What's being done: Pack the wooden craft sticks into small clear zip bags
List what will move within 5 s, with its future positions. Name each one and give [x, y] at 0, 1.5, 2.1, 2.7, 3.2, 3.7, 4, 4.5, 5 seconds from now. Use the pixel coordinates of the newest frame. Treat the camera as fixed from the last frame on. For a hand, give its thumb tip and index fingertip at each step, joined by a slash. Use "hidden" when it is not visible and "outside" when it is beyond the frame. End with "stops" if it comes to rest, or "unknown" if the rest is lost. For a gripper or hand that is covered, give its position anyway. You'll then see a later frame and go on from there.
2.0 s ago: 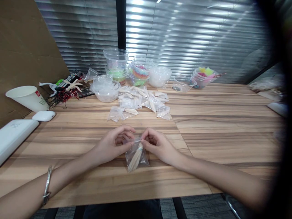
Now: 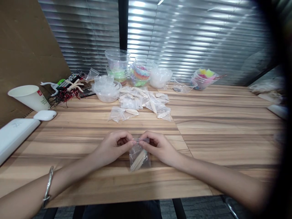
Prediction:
clear zip bag filled with wooden sticks: [139, 155] [136, 159] [135, 155] [138, 163] [137, 150] [142, 149] [146, 146] [148, 154] [147, 156]
left hand: [136, 142]/[133, 147] [135, 145]/[131, 150] [136, 144]/[132, 151] [137, 147]/[122, 154] [137, 144]/[132, 150] [140, 156]/[137, 162] [141, 157]/[138, 162] [142, 162]/[139, 170] [138, 161]/[138, 169]
right hand: [140, 143]/[139, 145] [139, 146]/[140, 149] [140, 144]/[141, 148] [141, 147]/[146, 151] [141, 149]/[140, 153] [140, 154]/[144, 159] [143, 150]/[148, 160] [141, 161]/[144, 166] [140, 161]/[142, 162]

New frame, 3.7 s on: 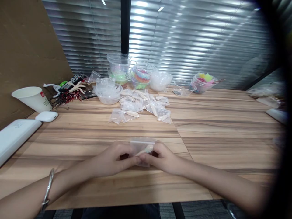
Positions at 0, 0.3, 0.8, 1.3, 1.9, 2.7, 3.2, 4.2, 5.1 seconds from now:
clear zip bag filled with wooden sticks: [142, 151] [146, 149] [148, 156] [148, 159] [144, 147] [141, 150] [140, 149] [138, 149] [136, 149]
left hand: [141, 158]/[137, 165] [142, 159]/[139, 164] [143, 164]/[139, 172] [138, 164]/[138, 172] [141, 157]/[140, 152] [137, 155]/[139, 157] [141, 156]/[141, 154] [139, 151]/[140, 149] [139, 147]/[138, 149]
right hand: [141, 157]/[144, 162] [144, 152]/[149, 162] [141, 163]/[144, 168] [141, 164]/[143, 165] [147, 145]/[143, 150] [142, 155]/[142, 159] [139, 157]/[140, 157] [141, 153]/[137, 156] [142, 146]/[142, 150]

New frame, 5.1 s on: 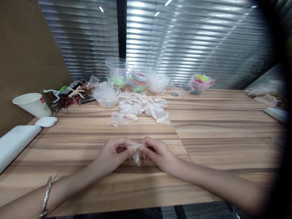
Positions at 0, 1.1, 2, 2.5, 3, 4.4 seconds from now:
clear zip bag filled with wooden sticks: [136, 151] [144, 145] [140, 140] [136, 141] [134, 143] [135, 129]
left hand: [138, 150]/[137, 151] [139, 151]/[134, 154] [136, 147]/[132, 152] [137, 145]/[137, 139] [137, 148]/[139, 146] [129, 135]/[127, 137]
right hand: [141, 149]/[141, 153] [148, 135]/[148, 142] [146, 142]/[142, 137] [141, 150]/[137, 148] [140, 151]/[140, 158] [154, 125]/[148, 123]

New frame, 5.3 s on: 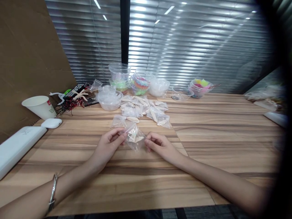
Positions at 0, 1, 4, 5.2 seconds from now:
clear zip bag filled with wooden sticks: [135, 136] [138, 129] hidden hidden
small bunch of wooden craft sticks: hidden hidden [208, 85] [118, 117]
left hand: [128, 135]/[128, 133] [135, 140]/[132, 145] [132, 147]/[133, 149] [134, 153]/[135, 156]
right hand: [146, 141]/[147, 148] [148, 138]/[149, 145] [199, 108]/[194, 103] unknown

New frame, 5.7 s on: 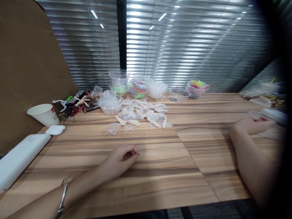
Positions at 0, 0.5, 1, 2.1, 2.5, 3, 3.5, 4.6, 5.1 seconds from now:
small clear zip bag: [113, 129] [113, 129] [116, 129] [130, 133] [126, 129] [134, 137] [131, 140] [129, 146] [130, 147]
small bunch of wooden craft sticks: [121, 121] [121, 121] [119, 121] [150, 131] [147, 136] [149, 134] [148, 138] [143, 145] [138, 144]
left hand: [139, 155]/[139, 159] [120, 136]/[119, 125] [120, 139]/[118, 126] [124, 133]/[124, 131] [122, 131]/[120, 132] [130, 137]/[129, 136] [132, 144]/[125, 122] [135, 153]/[135, 137] [136, 155]/[136, 139]

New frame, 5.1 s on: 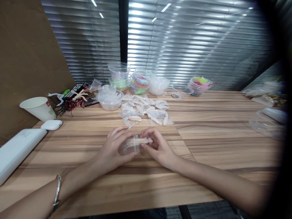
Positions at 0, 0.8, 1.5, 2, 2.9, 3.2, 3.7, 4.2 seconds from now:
small clear zip bag: [130, 145] [129, 146] [130, 146] [130, 146] [133, 148] stops
small bunch of wooden craft sticks: [138, 142] [134, 142] [132, 144] [131, 145] [132, 148] [132, 148] [132, 149] [131, 153]
left hand: [136, 153]/[136, 136] [136, 152]/[135, 135] [136, 155]/[136, 137] [136, 153]/[136, 137] [137, 160]/[134, 132] [137, 161]/[135, 131] stops
right hand: [143, 144]/[144, 138] [145, 142]/[143, 139] [142, 146]/[141, 144] [143, 146]/[137, 142] [144, 150]/[142, 148] [146, 145]/[142, 144] [147, 147]/[145, 145] [143, 153]/[144, 151]

